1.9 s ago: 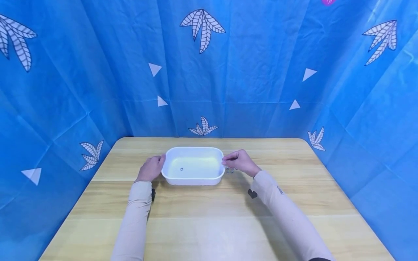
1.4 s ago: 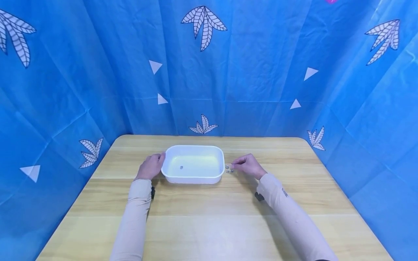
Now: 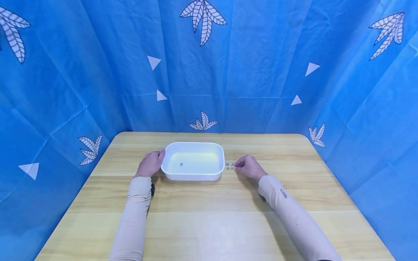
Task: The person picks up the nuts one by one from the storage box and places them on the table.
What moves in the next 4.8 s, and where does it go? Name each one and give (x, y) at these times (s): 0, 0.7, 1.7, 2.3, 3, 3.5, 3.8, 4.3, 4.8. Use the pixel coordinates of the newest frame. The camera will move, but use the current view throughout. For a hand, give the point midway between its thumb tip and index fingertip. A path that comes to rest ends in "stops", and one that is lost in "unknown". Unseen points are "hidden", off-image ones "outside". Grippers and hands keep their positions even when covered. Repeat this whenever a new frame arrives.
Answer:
right hand: (232, 169) (232, 169) (200, 153) (186, 162) (182, 164) (180, 166) (180, 167) (178, 169) (180, 173)

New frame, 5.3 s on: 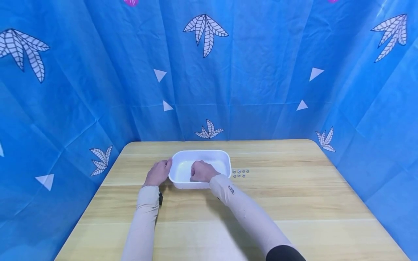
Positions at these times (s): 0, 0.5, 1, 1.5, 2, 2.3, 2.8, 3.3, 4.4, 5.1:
small metal hex nut: hidden hidden hidden hidden (190, 172) (189, 171) (190, 170) (191, 170) (207, 166) (218, 163)
right hand: (189, 180) (190, 179) (191, 178) (190, 174) (187, 176) (186, 175) (187, 173) (187, 172) (204, 168) (216, 164)

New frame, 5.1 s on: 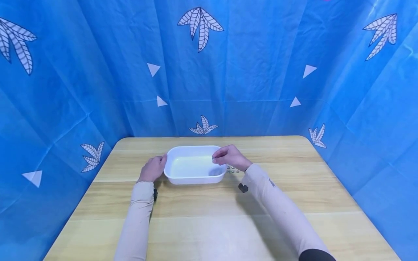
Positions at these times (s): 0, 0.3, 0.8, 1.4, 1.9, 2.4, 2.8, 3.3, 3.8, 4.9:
small metal hex nut: (213, 159) (219, 158) (229, 161) (237, 165) (240, 169) (242, 171) (243, 171) (243, 171) (243, 171) hidden
right hand: (210, 160) (216, 160) (225, 162) (234, 167) (238, 170) stops

